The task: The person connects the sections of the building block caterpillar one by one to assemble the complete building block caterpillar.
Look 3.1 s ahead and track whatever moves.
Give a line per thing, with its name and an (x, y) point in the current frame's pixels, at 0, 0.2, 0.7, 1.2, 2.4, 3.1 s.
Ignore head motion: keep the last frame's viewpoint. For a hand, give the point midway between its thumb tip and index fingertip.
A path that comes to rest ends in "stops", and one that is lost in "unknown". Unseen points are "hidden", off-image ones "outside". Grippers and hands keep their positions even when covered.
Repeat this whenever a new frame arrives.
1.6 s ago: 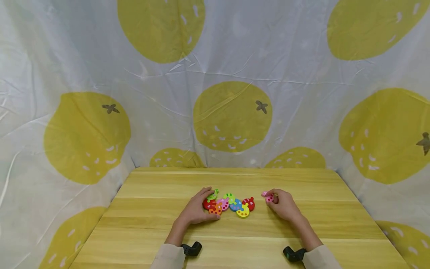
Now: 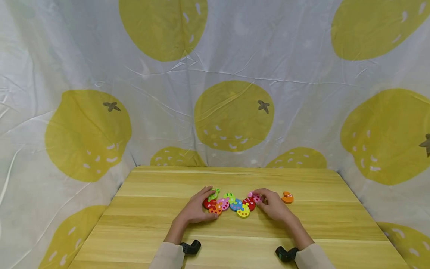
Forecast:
orange caterpillar end block: (288, 197) (288, 197) (288, 197) (287, 198) (285, 201) (264, 202)
right hand: (250, 200) (250, 200) (254, 200) (274, 198) (280, 202) (259, 203)

